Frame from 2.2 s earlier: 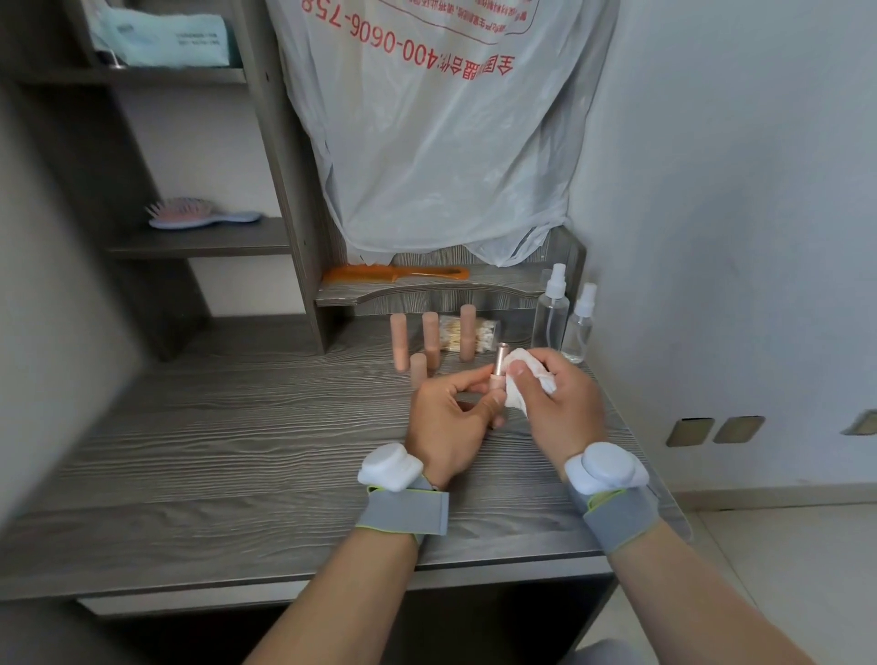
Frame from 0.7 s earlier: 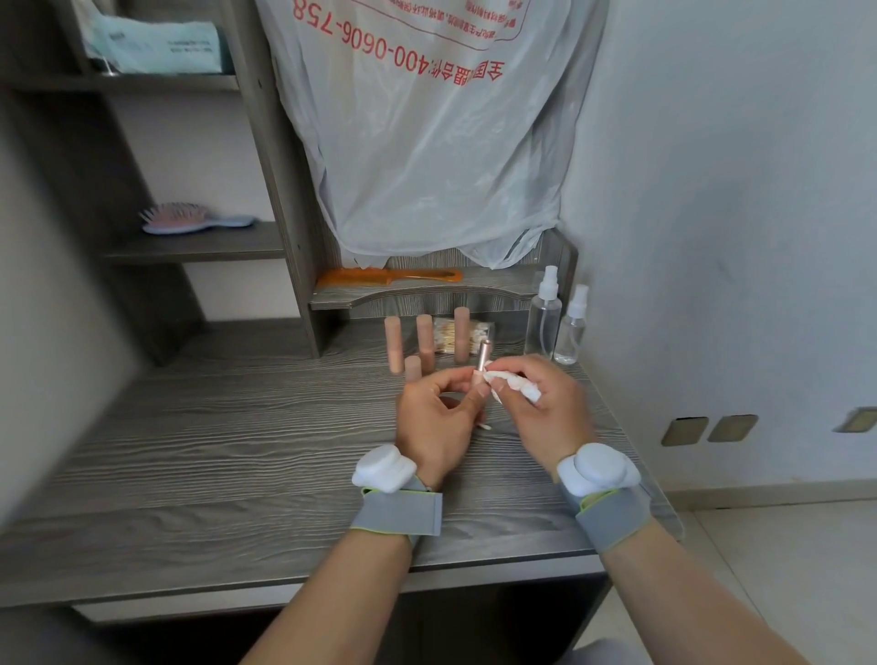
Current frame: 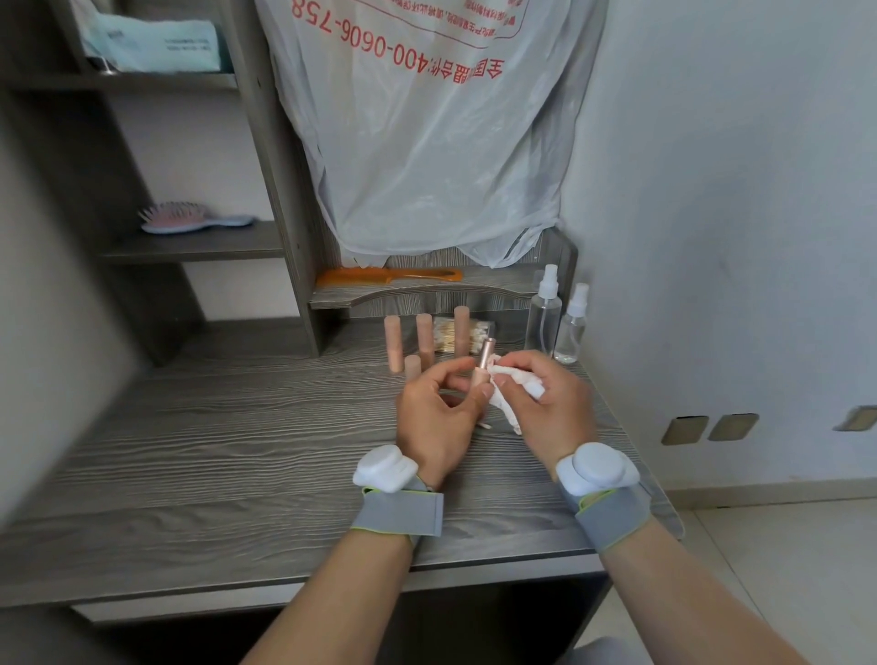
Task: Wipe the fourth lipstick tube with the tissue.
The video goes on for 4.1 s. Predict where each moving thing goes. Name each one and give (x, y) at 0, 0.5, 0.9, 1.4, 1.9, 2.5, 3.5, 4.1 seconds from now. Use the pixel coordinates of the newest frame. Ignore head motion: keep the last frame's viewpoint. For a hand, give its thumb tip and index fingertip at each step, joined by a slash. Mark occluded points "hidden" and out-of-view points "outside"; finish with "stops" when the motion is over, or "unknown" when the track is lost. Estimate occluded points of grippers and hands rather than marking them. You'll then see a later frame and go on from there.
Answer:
open pink lipstick tube: (482, 366) (490, 368) (487, 366) (491, 370) (497, 373) (503, 376) stops
left hand: (487, 382)/(479, 360) (492, 382)/(489, 365) (489, 384)/(484, 362) (491, 392)/(488, 368) (491, 396)/(490, 374) (492, 386)/(494, 379) (500, 391)/(499, 378) (499, 396)/(493, 381)

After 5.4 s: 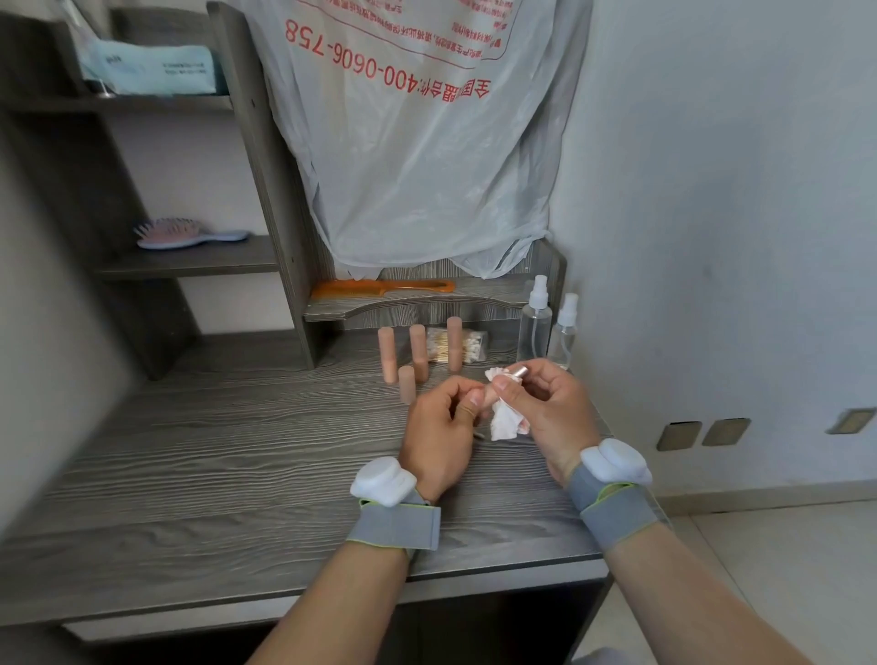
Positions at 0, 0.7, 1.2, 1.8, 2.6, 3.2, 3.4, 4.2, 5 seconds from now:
open pink lipstick tube: (496, 391) (494, 390) (492, 392) (488, 391) (472, 372) (482, 378) (482, 376) (480, 383) (478, 384)
left hand: (479, 389)/(488, 399) (488, 396)/(486, 397) (476, 384)/(483, 403) (492, 407)/(484, 387) (469, 386)/(469, 382) (483, 395)/(480, 380) (480, 388)/(478, 378) (482, 396)/(479, 377) (479, 395)/(479, 373)

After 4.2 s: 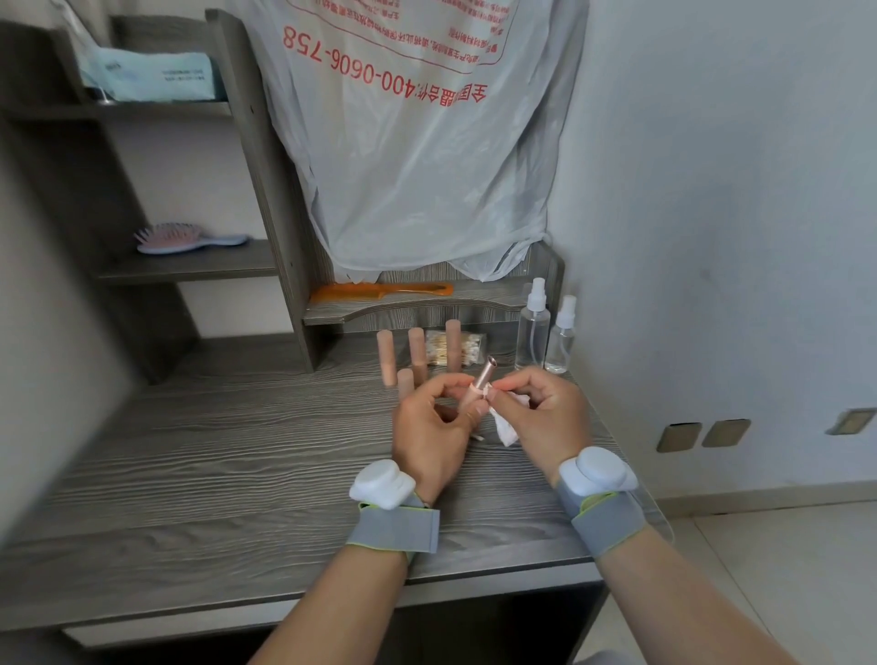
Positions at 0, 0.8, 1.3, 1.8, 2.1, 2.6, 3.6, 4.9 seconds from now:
right hand: (489, 392)/(493, 386) (485, 395)/(489, 388) (484, 395)/(489, 391) (486, 395)/(490, 389) (487, 398)/(490, 393) (487, 398)/(490, 393) (489, 390)/(494, 387) (506, 378)/(509, 377)

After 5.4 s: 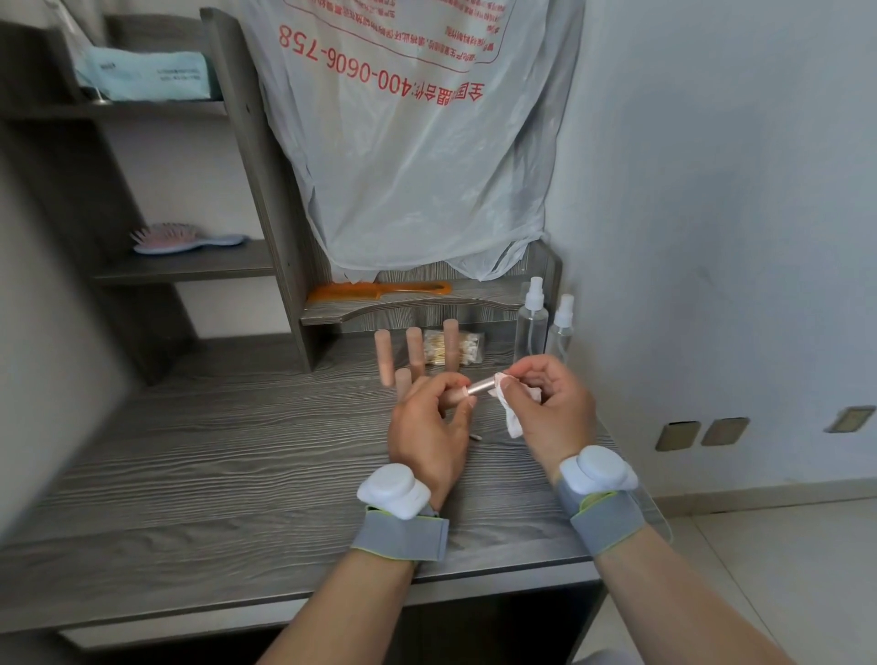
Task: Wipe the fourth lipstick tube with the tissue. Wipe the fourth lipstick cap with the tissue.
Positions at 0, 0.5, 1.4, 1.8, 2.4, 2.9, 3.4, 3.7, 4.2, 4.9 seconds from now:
open pink lipstick tube: (469, 391) (472, 393) (459, 382) (456, 379) (370, 387) (357, 394) stops
pink lipstick cap: (403, 384) (403, 384) (403, 384) (403, 384) (403, 384) (403, 384) (420, 385) (430, 386) (448, 388) (464, 385)
white tissue: (513, 404) (515, 409) (503, 405) (494, 403) (499, 403) (498, 405) (495, 407) (498, 412) (490, 406) (496, 401)
left hand: (471, 398)/(469, 382) (473, 400)/(479, 382) (457, 386)/(462, 376) (455, 388)/(455, 377) (382, 390)/(374, 385) (375, 388)/(344, 367) (430, 390)/(424, 370) (418, 383)/(421, 369) (444, 381)/(448, 356) (462, 363)/(463, 353)
right hand: (502, 377)/(508, 376) (502, 380)/(508, 378) (506, 381)/(503, 362) (509, 388)/(501, 364) (515, 382)/(504, 360) (511, 384)/(505, 361) (511, 389)/(500, 369) (521, 390)/(500, 377) (503, 397)/(491, 379) (496, 380)/(486, 384)

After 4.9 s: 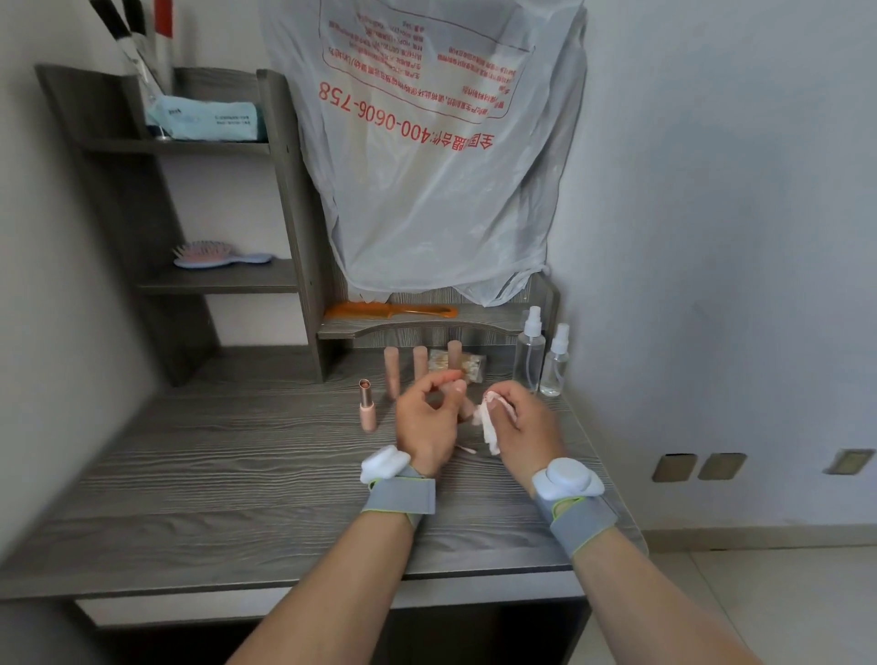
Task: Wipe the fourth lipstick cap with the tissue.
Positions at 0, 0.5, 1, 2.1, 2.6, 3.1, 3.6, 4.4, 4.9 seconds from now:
left hand: (462, 381)/(464, 372) (461, 384)/(448, 387) (462, 386)/(452, 395) (456, 385)/(451, 385) (455, 383)/(457, 387) (451, 377)/(458, 397) (456, 381)/(462, 398) (461, 377)/(466, 387) (460, 382)/(469, 397)
right hand: (493, 399)/(483, 402) (481, 407)/(488, 409) (499, 413)/(498, 399) (480, 419)/(489, 409) (483, 417)/(491, 409) (488, 411)/(488, 403) (492, 412)/(497, 398) stops

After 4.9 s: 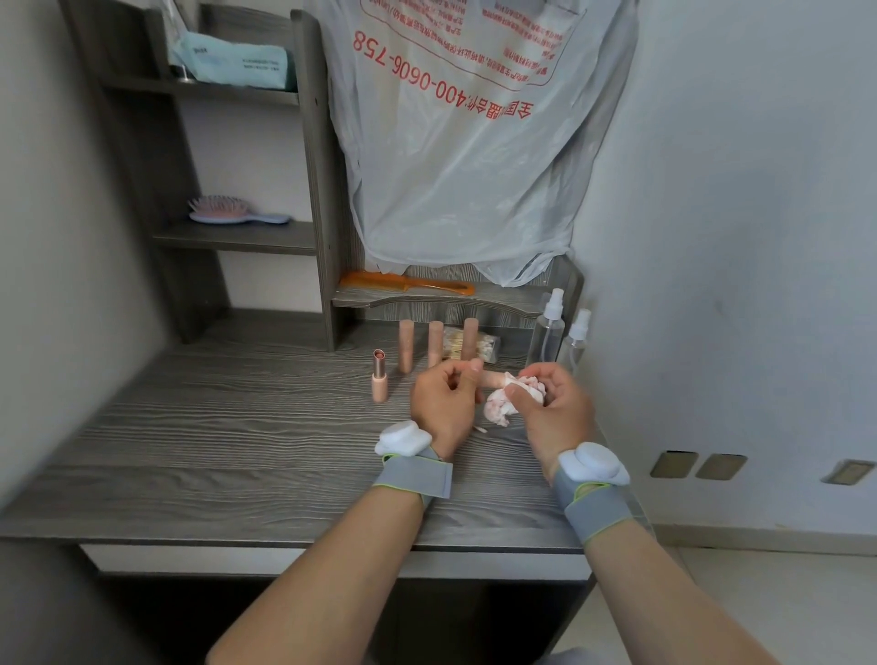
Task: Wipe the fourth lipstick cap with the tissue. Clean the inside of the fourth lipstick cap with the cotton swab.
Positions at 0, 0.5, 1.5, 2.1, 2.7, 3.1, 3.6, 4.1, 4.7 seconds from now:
pink lipstick cap: (492, 378) (491, 378) (483, 378) (452, 375) (442, 372) (436, 372) (432, 372) (445, 372) (458, 375)
white tissue: (511, 398) (512, 398) (515, 395) (517, 376) (505, 376) stops
cotton swab: (478, 428) (478, 428) (478, 428) (478, 428) (461, 421) (463, 413) (471, 390) (472, 399) (475, 400)
left hand: (477, 360)/(485, 375) (474, 368)/(484, 366) (484, 374)/(482, 363) (455, 379)/(447, 357) (440, 364)/(433, 340) (426, 365)/(423, 340) (425, 367)/(420, 352) (451, 381)/(435, 348) (467, 385)/(447, 351)
right hand: (510, 389)/(518, 379) (509, 390)/(518, 379) (514, 387)/(519, 380) (515, 382)/(524, 364) (467, 418)/(479, 424) (481, 408)/(486, 421) (489, 394)/(493, 403) (482, 408)/(474, 405) (478, 405)/(473, 407)

